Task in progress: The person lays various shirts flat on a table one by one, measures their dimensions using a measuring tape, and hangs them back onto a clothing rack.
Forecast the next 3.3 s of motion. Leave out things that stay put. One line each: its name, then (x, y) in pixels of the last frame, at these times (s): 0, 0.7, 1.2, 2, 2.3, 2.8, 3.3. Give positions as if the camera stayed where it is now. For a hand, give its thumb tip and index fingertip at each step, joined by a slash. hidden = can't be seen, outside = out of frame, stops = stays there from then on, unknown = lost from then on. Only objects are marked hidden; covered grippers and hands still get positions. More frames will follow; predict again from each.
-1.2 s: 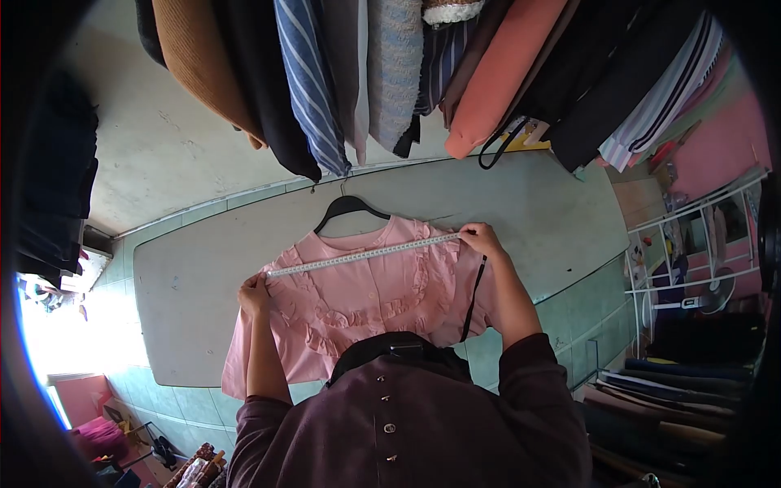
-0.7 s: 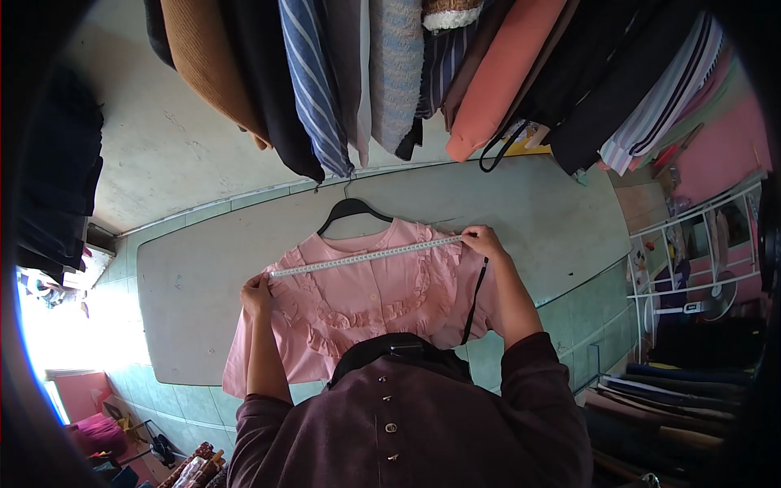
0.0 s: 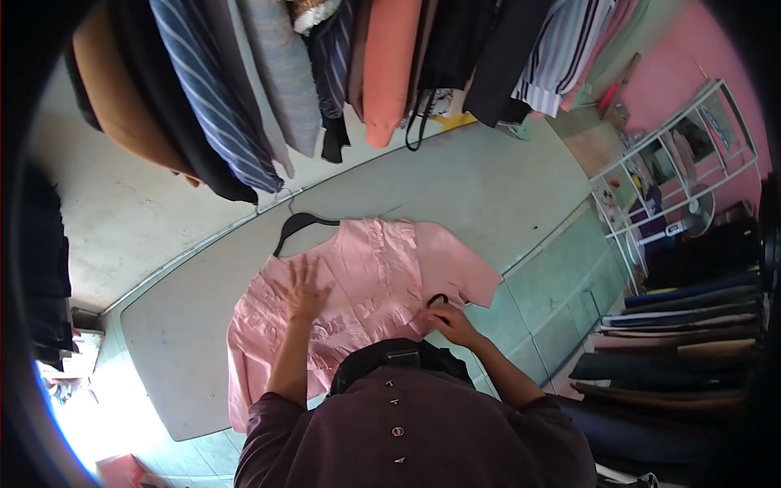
pink ruffled blouse: (354, 299) (327, 316) (314, 315) (335, 299) (338, 297) (332, 300) (332, 300)
black clothes hanger: (299, 221) (274, 232) (255, 241) stops
retractable measuring tape: (439, 317) (492, 294) (516, 286) (501, 236) (506, 231) (445, 246) (398, 233)
right hand: (432, 318)/(426, 311) (502, 272)/(496, 271) (520, 267)/(524, 268) (491, 239)/(500, 215) (495, 233)/(502, 211) (444, 244)/(440, 236) (439, 230)/(439, 229)

